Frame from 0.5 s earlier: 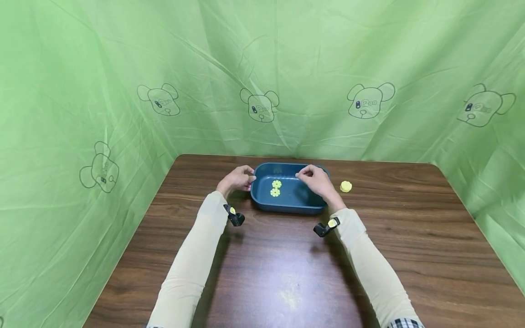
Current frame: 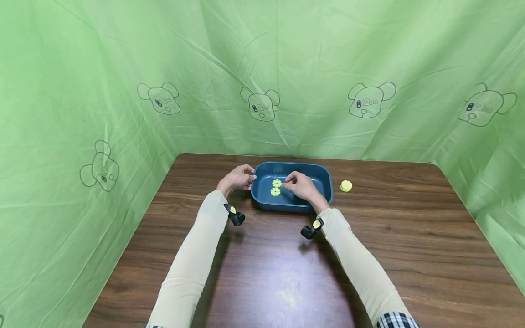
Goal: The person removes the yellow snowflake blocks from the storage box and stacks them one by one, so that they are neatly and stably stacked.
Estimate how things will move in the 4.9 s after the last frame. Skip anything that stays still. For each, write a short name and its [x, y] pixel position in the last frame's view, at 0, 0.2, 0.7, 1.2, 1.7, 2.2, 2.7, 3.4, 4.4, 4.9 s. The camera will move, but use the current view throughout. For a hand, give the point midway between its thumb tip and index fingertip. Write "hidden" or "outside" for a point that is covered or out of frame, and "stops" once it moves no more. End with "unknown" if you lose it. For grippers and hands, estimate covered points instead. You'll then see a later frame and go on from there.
yellow snowflake block: [275, 191] [275, 191] [275, 192] [276, 191] [278, 193] [284, 182] [294, 174] [311, 171] [339, 175] [348, 182]
right hand: [283, 184] [281, 186] [275, 190] [278, 193] [281, 192] [287, 182] [298, 174] [316, 171] [344, 175] [352, 182]

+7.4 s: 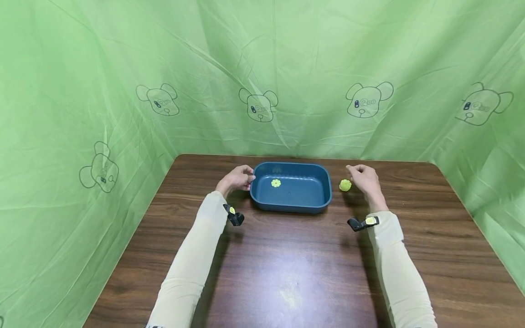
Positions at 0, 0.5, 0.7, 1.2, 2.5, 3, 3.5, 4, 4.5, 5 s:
yellow snowflake block: [276, 183] [276, 183] [276, 183] [276, 183] [275, 183] [275, 182] [278, 185] [279, 184] [284, 181] [294, 173]
right hand: [348, 168] [329, 164] [319, 163] [298, 170] [276, 179] [275, 182] [279, 186] [282, 183] [288, 179] [297, 172]

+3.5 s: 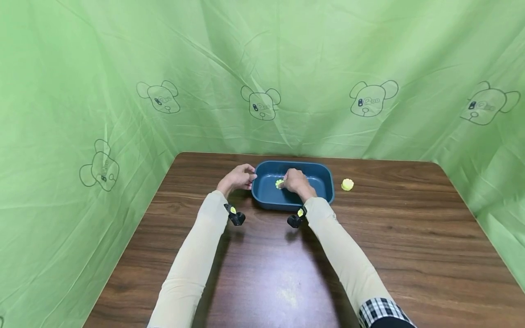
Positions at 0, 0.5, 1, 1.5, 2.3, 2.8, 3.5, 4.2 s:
yellow snowflake block: [280, 184] [281, 184] [286, 180] [296, 173] [317, 169] [331, 171] [347, 178] [349, 181]
right hand: [281, 186] [283, 182] [290, 179] [300, 172] [321, 168] [336, 170] [353, 177] [355, 182]

